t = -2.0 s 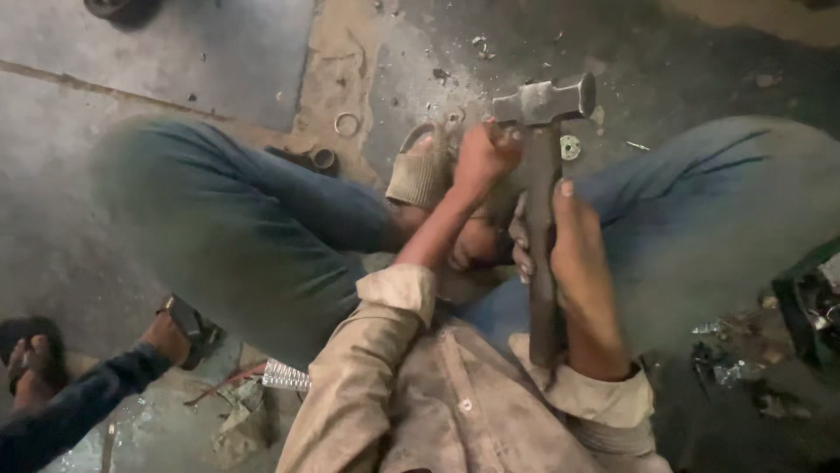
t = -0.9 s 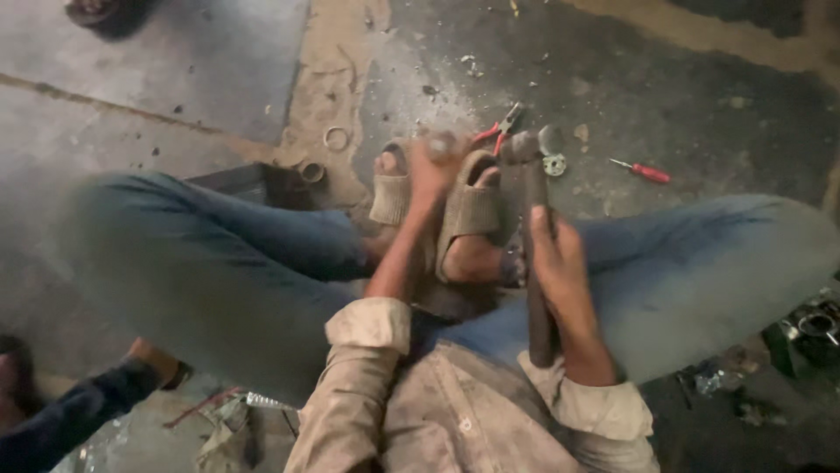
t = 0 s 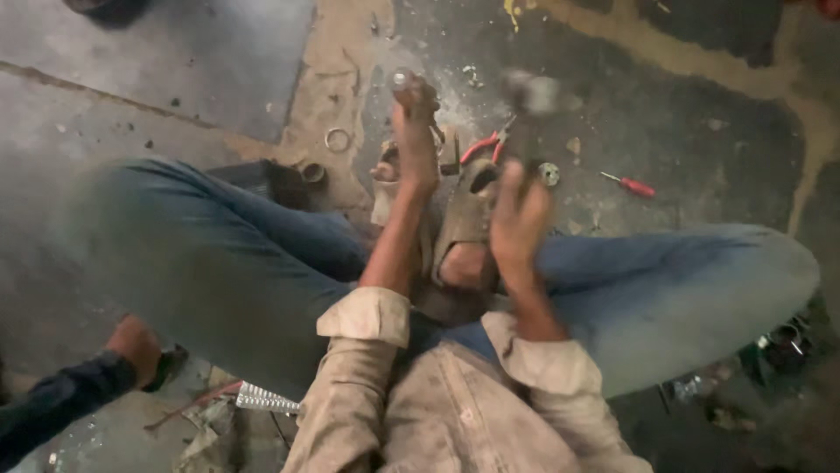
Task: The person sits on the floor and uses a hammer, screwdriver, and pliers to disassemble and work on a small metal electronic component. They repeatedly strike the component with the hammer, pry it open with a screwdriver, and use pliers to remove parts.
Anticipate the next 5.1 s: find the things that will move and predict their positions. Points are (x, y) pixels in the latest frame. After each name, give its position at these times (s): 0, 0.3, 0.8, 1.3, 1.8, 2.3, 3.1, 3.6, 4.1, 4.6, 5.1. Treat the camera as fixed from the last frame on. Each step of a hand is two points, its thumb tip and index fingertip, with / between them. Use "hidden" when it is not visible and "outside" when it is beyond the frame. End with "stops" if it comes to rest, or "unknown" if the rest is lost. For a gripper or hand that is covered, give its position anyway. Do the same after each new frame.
hammer: (521, 164) (471, 201) (476, 203) (517, 185) (528, 182) (524, 183) (539, 189) (525, 189) (531, 188) (531, 187) (542, 192)
long yellow-handled screwdriver: (409, 95) (432, 102) (415, 91) (438, 127) (412, 174) (430, 147) (438, 143) (423, 129) (434, 133) (429, 81) (460, 105)
finned metal electronic component with wires: hidden hidden hidden hidden hidden (454, 167) (454, 167) (451, 147) (457, 155) (448, 163) (448, 163)
left hand: (412, 82)/(427, 99) (449, 89)/(439, 79) (404, 81)/(426, 76) (470, 120)/(459, 117) (457, 165)/(443, 157) (463, 147)/(446, 135) (494, 173)/(464, 173) (473, 132)/(452, 130) (476, 154)/(465, 154) (491, 90)/(461, 72) (490, 103)/(484, 104)
right hand: (508, 184)/(498, 199) (476, 173)/(481, 171) (469, 166)/(475, 155) (532, 154)/(507, 174) (548, 159)/(516, 181) (541, 160)/(513, 178) (559, 166)/(529, 185) (540, 168)/(515, 189) (547, 164)/(520, 192) (551, 159)/(525, 189) (565, 160)/(536, 186)

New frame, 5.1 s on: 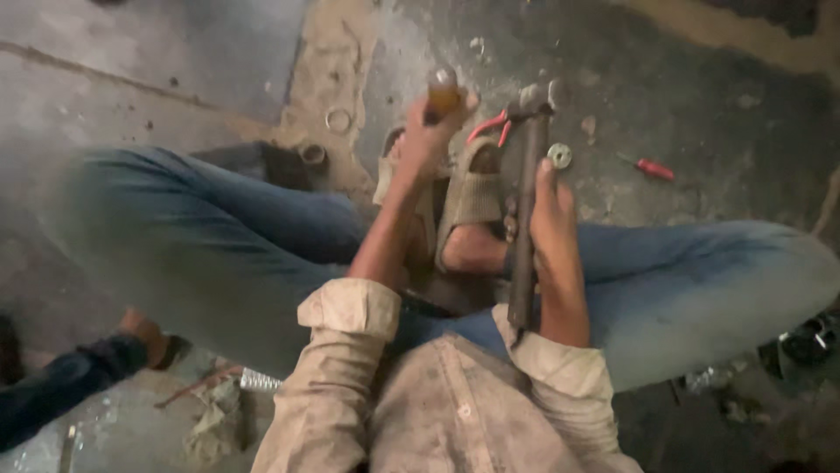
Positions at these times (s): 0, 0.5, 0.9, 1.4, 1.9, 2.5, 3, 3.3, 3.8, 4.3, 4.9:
hammer: (529, 194) (531, 193) (535, 193) (531, 221) (525, 221) (489, 219) (466, 194) stops
long yellow-handled screwdriver: (442, 105) (468, 125) (489, 184) (472, 213) (472, 219) (458, 222) (451, 198) (477, 196) (496, 185) (493, 189) (507, 188)
finned metal electronic component with wires: (435, 164) (435, 164) (435, 164) (435, 164) (435, 164) (435, 164) (343, 130) (389, 140) (389, 137) (402, 145) (425, 72)
left hand: (472, 103)/(467, 104) (484, 133)/(483, 125) (495, 190)/(498, 161) (499, 234)/(494, 206) (489, 244)/(495, 218) (470, 234)/(474, 211) (346, 101)/(334, 110) (413, 130)/(383, 131) (413, 145)/(384, 119) (422, 151)/(378, 126) (408, 92)/(409, 68)
right hand: (551, 162)/(522, 189) (548, 164)/(522, 187) (538, 165)/(522, 184) (534, 187)/(526, 190) (524, 184)/(508, 190) (479, 250)/(478, 250) (460, 247)/(464, 235) (513, 241)/(507, 249) (520, 230)/(509, 237) (516, 226)/(510, 229) (547, 234)/(525, 238)

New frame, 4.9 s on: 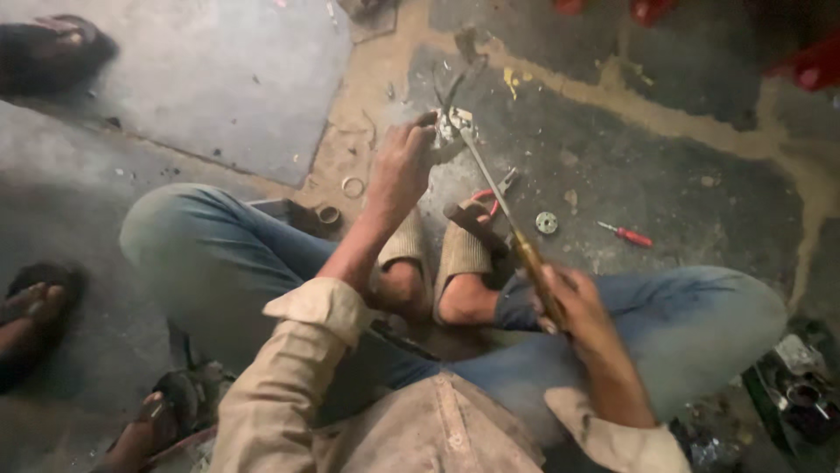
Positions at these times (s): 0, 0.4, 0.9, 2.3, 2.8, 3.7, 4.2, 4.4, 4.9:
long yellow-handled screwdriver: (513, 230) (531, 252) (525, 223) (504, 207) (501, 222) (489, 226) (505, 217) stops
finned metal electronic component with wires: (444, 134) (429, 138) (412, 154) (407, 176) (410, 187) (391, 188) (404, 190) (403, 184) (406, 194)
left hand: (430, 148)/(432, 129) (406, 154)/(409, 147) (411, 188)/(404, 107) (420, 147)/(405, 144) (434, 176)/(419, 158) (425, 184)/(400, 166) (433, 190)/(414, 169) (433, 194)/(415, 171) (437, 204)/(421, 181)
right hand: (549, 270)/(531, 275) (573, 289)/(551, 301) (536, 263)/(559, 271) (535, 234)/(540, 228) (535, 253)/(540, 245) (527, 258)/(537, 247) (548, 241)/(544, 224) (540, 241)/(541, 225) (537, 235)/(543, 226)

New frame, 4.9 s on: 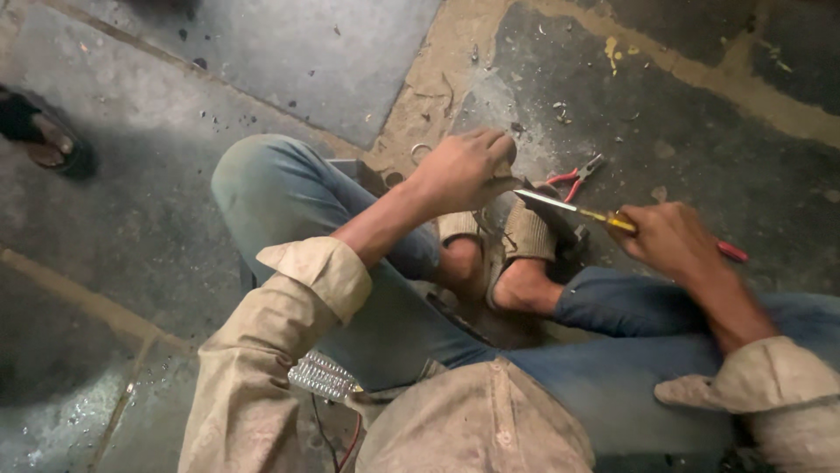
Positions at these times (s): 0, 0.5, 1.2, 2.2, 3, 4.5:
long yellow-handled screwdriver: (583, 212) (581, 209) (589, 208) (533, 201) (530, 200) (504, 218)
finned metal electronic component with wires: (496, 171) (492, 167) (488, 162) (458, 126) (453, 133) (440, 104)
left hand: (516, 185)/(502, 158) (520, 174)/(503, 153) (508, 162)/(502, 147) (444, 93)/(464, 83) (437, 101)/(452, 100) (397, 60)/(454, 57)
right hand: (616, 232)/(624, 223) (625, 239)/(624, 214) (632, 236)/(629, 219) (563, 244)/(582, 237) (564, 248)/(568, 226) (526, 250)/(518, 275)

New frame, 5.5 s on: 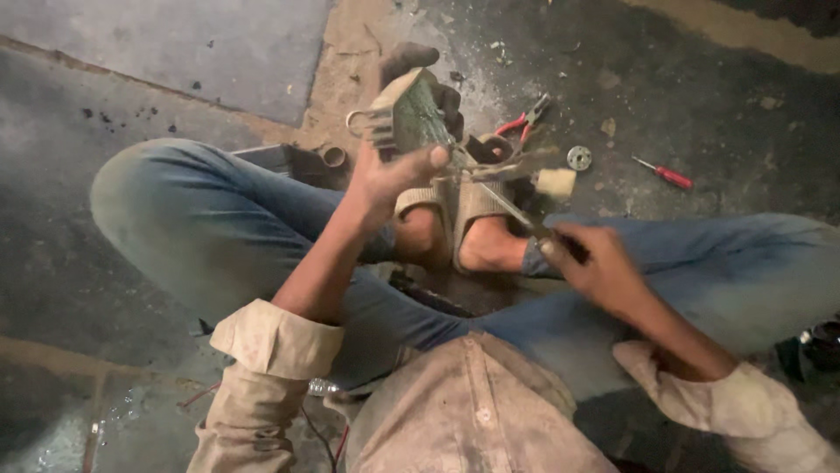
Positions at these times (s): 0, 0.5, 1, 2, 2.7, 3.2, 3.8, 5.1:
long yellow-handled screwdriver: (522, 218) (524, 230) (483, 279) (455, 299) (428, 221) (448, 263) (374, 226) (640, 50)
finned metal electronic component with wires: (409, 116) (416, 130) (365, 252) (349, 239) (342, 239) (350, 234) (342, 233) (355, 216)
left hand: (443, 157)/(425, 69) (424, 134)/(424, 86) (356, 247)/(366, 227) (338, 239)/(350, 209) (317, 237)/(346, 209) (342, 236)/(351, 206) (322, 234)/(358, 210) (353, 235)/(375, 198)
right hand: (546, 247)/(549, 234) (553, 277)/(566, 234) (557, 298)/(548, 266) (498, 337)/(510, 307) (530, 225)/(531, 188) (521, 294)/(532, 259) (488, 219)/(526, 203) (652, 83)/(672, 76)

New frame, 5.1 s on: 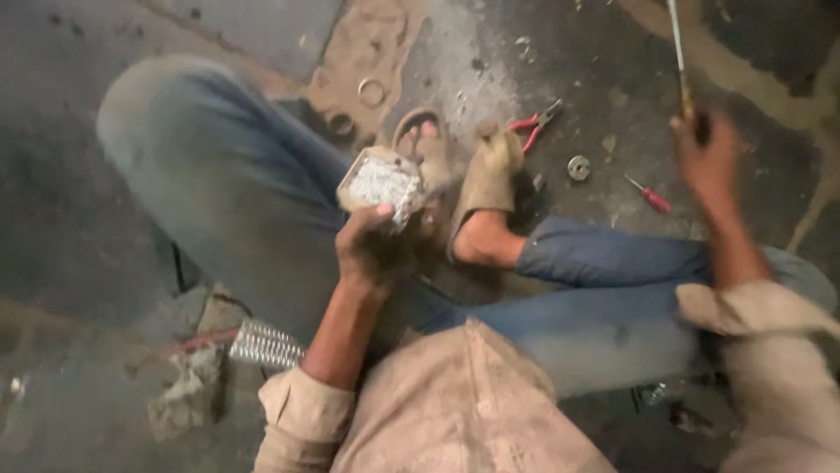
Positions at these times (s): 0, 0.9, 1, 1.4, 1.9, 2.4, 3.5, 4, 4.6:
long yellow-handled screwdriver: (682, 76) (643, 137) stops
red-handled pliers: (535, 125) (579, 87) (582, 87) (519, 216) (507, 236) (492, 243) (480, 203) (517, 182) (527, 166)
finned metal electronic component with wires: (382, 188) (399, 194) (396, 193) (404, 192) (422, 192) (423, 196) (434, 157) (431, 143) (444, 146)
left hand: (380, 207)/(402, 173) (354, 182)/(399, 152) (351, 179)/(395, 153) (367, 187)/(402, 147) (407, 195)/(434, 139) (351, 187)/(435, 145) (416, 130)/(435, 128) (410, 112)/(423, 105) (417, 118)/(446, 104)
right hand: (672, 110)/(689, 107) (543, 85)/(566, 78) (549, 88)/(565, 85) (503, 239)/(507, 224) (485, 245)/(485, 232) (472, 260)/(477, 224) (466, 208)/(471, 200) (488, 177)/(517, 157) (498, 196)/(514, 168)

